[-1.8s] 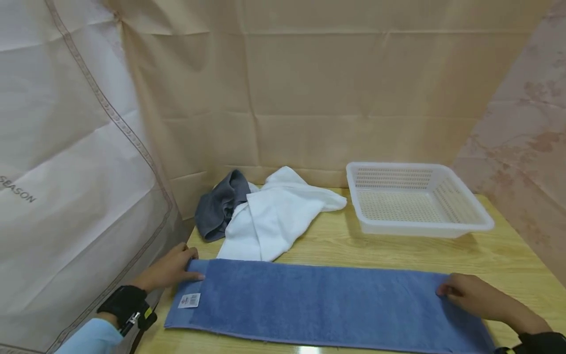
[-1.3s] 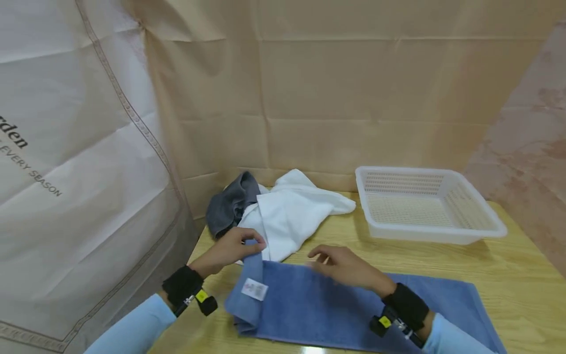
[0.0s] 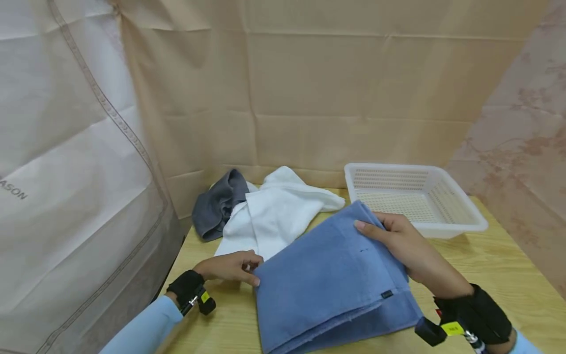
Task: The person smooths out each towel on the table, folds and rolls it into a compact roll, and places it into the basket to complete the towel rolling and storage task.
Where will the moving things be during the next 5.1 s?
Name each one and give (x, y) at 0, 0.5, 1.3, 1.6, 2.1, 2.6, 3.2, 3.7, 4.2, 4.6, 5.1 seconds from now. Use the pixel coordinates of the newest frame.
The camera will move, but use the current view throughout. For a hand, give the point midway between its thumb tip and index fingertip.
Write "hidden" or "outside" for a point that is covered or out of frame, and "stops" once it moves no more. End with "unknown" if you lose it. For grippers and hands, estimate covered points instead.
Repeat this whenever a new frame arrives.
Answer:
blue towel: (334, 285) (334, 300) (322, 302) (323, 293) (327, 281) (325, 282) (325, 282) (325, 278) (325, 276) (325, 272) (325, 268)
left hand: (257, 278) (266, 276) (281, 300) (298, 333) (333, 344) (295, 346) (300, 335) (303, 315) (302, 323) (305, 306) (305, 293)
right hand: (355, 226) (381, 267) (349, 276) (324, 260) (306, 248) (346, 327) (350, 341) (356, 328) (352, 335) (351, 317) (352, 302)

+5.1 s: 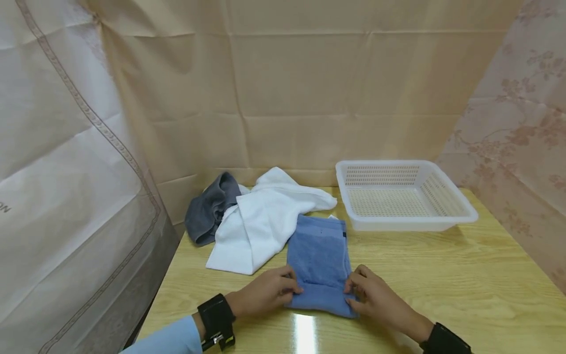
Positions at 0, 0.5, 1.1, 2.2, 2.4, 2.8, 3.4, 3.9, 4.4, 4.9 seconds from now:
left hand: (300, 294) (299, 301) (298, 293) (299, 284) (298, 280) (299, 289) (298, 277) (299, 272) (296, 283) (298, 274)
right hand: (346, 300) (344, 309) (344, 293) (343, 287) (344, 281) (342, 285) (338, 282) (339, 278) (338, 286) (341, 273)

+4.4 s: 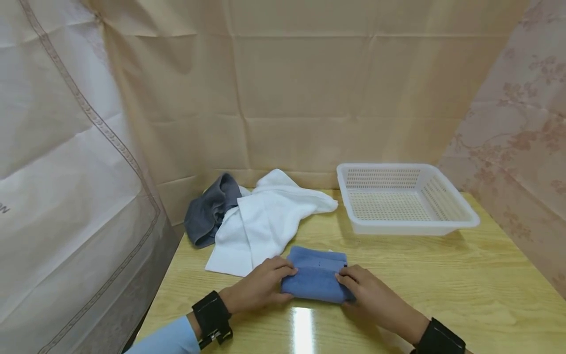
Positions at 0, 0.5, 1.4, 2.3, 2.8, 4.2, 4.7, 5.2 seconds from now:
blue towel: (316, 275) (317, 280) (316, 278) (315, 277) (315, 276) (311, 258) (348, 196) (359, 188)
left hand: (297, 286) (299, 277) (298, 280) (300, 269) (304, 277) (299, 253) (333, 229) (358, 224)
right hand: (339, 290) (342, 276) (340, 281) (337, 271) (333, 277) (328, 256) (362, 207) (372, 196)

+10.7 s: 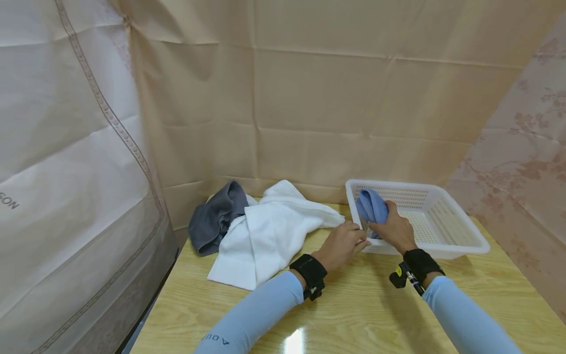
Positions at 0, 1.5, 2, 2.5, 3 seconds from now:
right hand: (380, 213) (375, 222) (370, 224) (369, 224) unknown

